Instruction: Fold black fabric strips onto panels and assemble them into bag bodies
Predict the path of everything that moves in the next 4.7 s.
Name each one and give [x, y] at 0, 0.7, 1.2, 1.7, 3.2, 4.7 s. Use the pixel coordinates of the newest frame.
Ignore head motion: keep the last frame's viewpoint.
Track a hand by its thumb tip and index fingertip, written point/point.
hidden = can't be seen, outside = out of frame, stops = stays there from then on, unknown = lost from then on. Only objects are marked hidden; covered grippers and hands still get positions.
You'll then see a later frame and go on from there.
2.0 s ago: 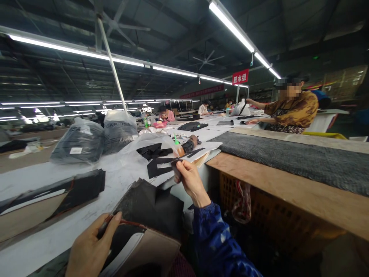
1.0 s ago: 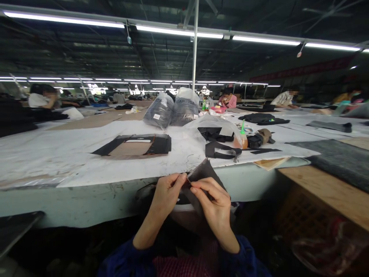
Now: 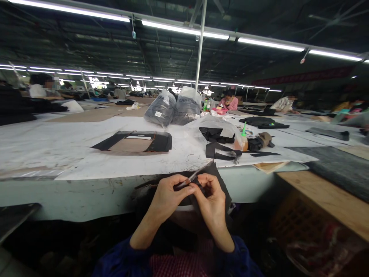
tan panel with black fabric edges: [189, 215] [189, 215] [200, 215] [192, 208] [192, 185] [193, 183]
black fabric strip: [196, 205] [197, 203] [199, 201] [201, 199] [201, 181] [200, 179]
left hand: [194, 187]/[192, 187] [188, 185]/[186, 190] [196, 193]/[201, 197] [189, 186]/[188, 187] [193, 151]/[194, 152] [193, 151]/[192, 152]
right hand: [193, 183]/[198, 178] [203, 180]/[207, 175] [202, 192]/[196, 178] [206, 179]/[227, 151] [227, 156]/[225, 147] [336, 156]/[350, 141]

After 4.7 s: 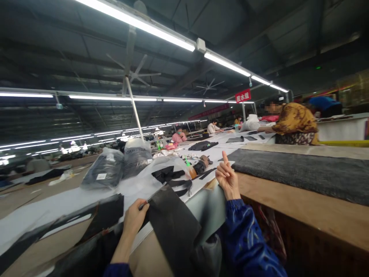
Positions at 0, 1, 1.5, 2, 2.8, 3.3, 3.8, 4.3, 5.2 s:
tan panel with black fabric edges: [157, 246] [111, 238] [83, 233] [86, 233] [90, 239] [92, 237] [93, 234] [94, 234] [94, 238]
black fabric strip: [164, 235] [102, 238] [56, 240] [59, 241] [65, 248] [70, 246] [73, 244] [74, 243] [71, 247]
right hand: [226, 164]/[227, 153] [155, 236]/[151, 221] [117, 262]/[113, 235] [137, 185]/[133, 188] [150, 216]/[150, 217] [151, 215]/[153, 220] [153, 217]/[153, 218] [154, 217]/[155, 218] unknown

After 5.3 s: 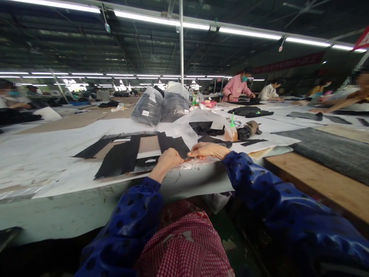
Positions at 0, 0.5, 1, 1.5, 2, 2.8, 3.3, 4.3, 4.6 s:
left hand: [183, 163]/[181, 163] [184, 163]/[182, 164] [173, 163]/[173, 161] [173, 164]/[173, 165] [173, 164]/[171, 166] [173, 164]/[170, 166] [176, 164]/[175, 165] stops
right hand: [188, 157]/[193, 157] [191, 156]/[190, 153] [183, 162]/[184, 159] [183, 165]/[184, 160] [177, 164]/[185, 161] [184, 162]/[190, 159] [186, 151]/[189, 152] [178, 154]/[177, 154] [241, 126]/[239, 127]

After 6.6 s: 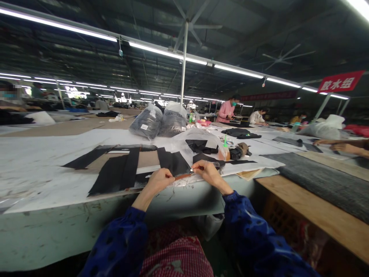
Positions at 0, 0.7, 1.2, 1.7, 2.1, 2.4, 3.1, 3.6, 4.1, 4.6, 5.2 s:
tan panel with black fabric edges: [143, 168] [143, 167] [143, 168] [143, 167] [143, 168] [143, 168] [136, 170] stops
thin glue applicator stick: [192, 170] [189, 172] [191, 169] [200, 165] [242, 160] hidden hidden hidden hidden hidden hidden
left hand: [173, 179]/[172, 181] [173, 179]/[172, 181] [173, 179]/[172, 181] [173, 180]/[172, 182] [173, 178]/[171, 181] [174, 178]/[171, 178] [157, 156]/[158, 157] [169, 183]/[168, 185] [167, 179]/[167, 183] [169, 180]/[167, 185] [171, 182]/[165, 185]
right hand: [194, 170]/[192, 170] [194, 172]/[191, 172] [194, 168]/[192, 168] [203, 165]/[202, 166] [245, 160]/[243, 159] [226, 155]/[223, 153] [178, 180]/[178, 176] [177, 181]/[178, 177] [174, 180]/[177, 177] stops

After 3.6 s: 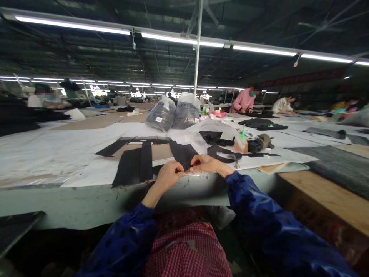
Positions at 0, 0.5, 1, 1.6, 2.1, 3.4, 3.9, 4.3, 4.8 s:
tan panel with black fabric edges: [156, 160] [156, 160] [156, 160] [156, 160] [161, 161] [160, 160] [163, 157] stops
black fabric strip: [146, 160] [146, 160] [146, 161] [146, 160] [151, 162] [151, 160] [154, 157] stops
left hand: [184, 172]/[183, 174] [182, 168]/[182, 173] [184, 170]/[182, 174] [186, 171]/[180, 174] [189, 165]/[187, 169] [182, 171]/[181, 175] [184, 169]/[181, 173] stops

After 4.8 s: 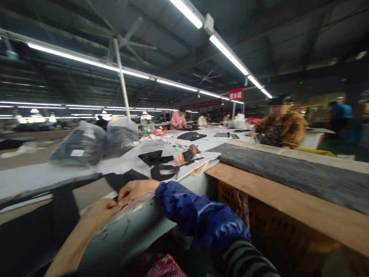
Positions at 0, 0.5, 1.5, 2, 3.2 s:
black fabric strip: [65, 212] [59, 206] [61, 207] [62, 208] [56, 207]
left hand: [125, 206]/[114, 217] [103, 216]/[101, 218] [108, 218]/[106, 223] [108, 218]/[105, 224] [93, 227]/[92, 229]
right hand: [120, 206]/[125, 204] [122, 209]/[123, 207] [117, 211]/[124, 207] [114, 215]/[112, 213] [97, 227]/[110, 214]

